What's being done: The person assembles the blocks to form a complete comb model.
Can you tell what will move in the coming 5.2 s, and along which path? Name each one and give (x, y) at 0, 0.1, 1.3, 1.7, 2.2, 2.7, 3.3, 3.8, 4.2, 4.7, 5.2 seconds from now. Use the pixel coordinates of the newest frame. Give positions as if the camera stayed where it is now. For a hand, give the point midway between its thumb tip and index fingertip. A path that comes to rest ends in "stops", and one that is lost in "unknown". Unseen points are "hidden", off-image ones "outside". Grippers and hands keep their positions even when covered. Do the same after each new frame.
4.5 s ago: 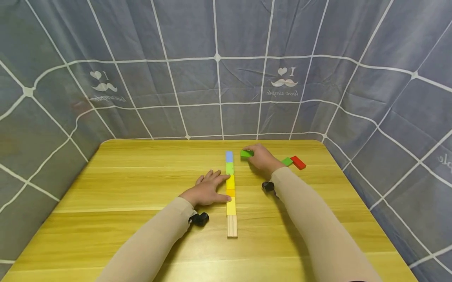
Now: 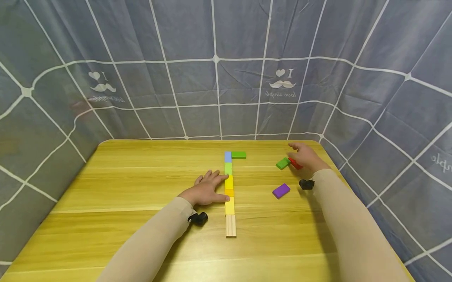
red rectangular block: (295, 163) (295, 163) (296, 162) (297, 162) (296, 162) (296, 162) (296, 162) (297, 161) (289, 151) (266, 153) (252, 158)
right hand: (286, 149) (289, 150) (293, 162) (293, 162) (293, 163) (293, 163) (293, 163) (295, 160) (286, 152) (265, 153) (252, 157)

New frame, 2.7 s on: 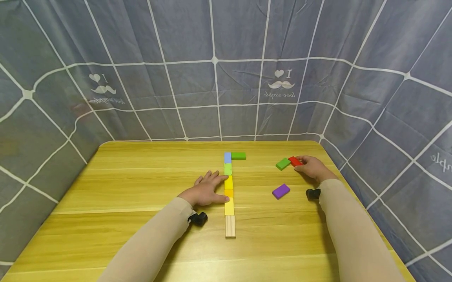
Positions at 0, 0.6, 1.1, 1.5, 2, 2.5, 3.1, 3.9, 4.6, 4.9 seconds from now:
red rectangular block: (296, 162) (296, 162) (297, 161) (288, 152) (266, 154) (252, 158) (247, 161) (242, 164) stops
right hand: (293, 163) (293, 163) (295, 161) (286, 152) (264, 154) (251, 158) (245, 160) (241, 164) stops

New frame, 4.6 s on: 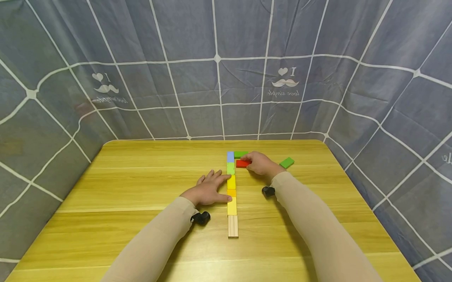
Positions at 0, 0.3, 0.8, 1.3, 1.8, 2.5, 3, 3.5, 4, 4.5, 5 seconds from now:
right hand: (242, 164) (243, 164) (243, 164) (243, 164) (242, 164) (250, 156) (267, 153) (279, 156) (286, 161) (288, 165) (287, 166)

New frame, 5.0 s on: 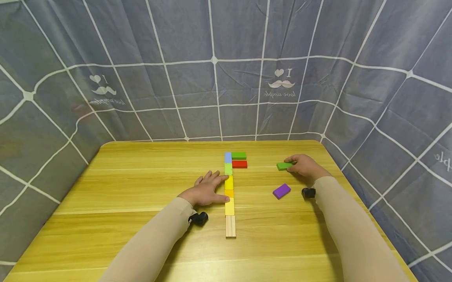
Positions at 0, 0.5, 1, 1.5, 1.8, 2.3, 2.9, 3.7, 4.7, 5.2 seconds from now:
green rectangular block: (285, 166) (285, 166) (285, 166) (285, 166) (285, 166) (275, 162) (261, 165) (248, 171) (241, 173) (240, 174)
right hand: (284, 166) (284, 167) (284, 167) (285, 167) (284, 167) (274, 164) (261, 167) (247, 172) (241, 175) (240, 175)

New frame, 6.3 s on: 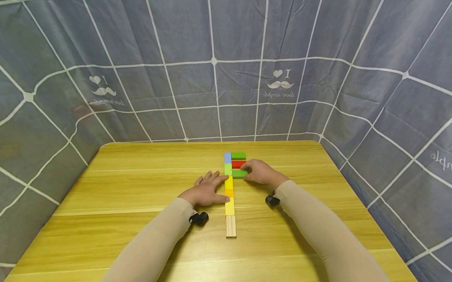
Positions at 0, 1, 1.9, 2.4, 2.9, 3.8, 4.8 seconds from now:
right hand: (240, 175) (253, 168) (274, 180) (280, 188) (281, 191) stops

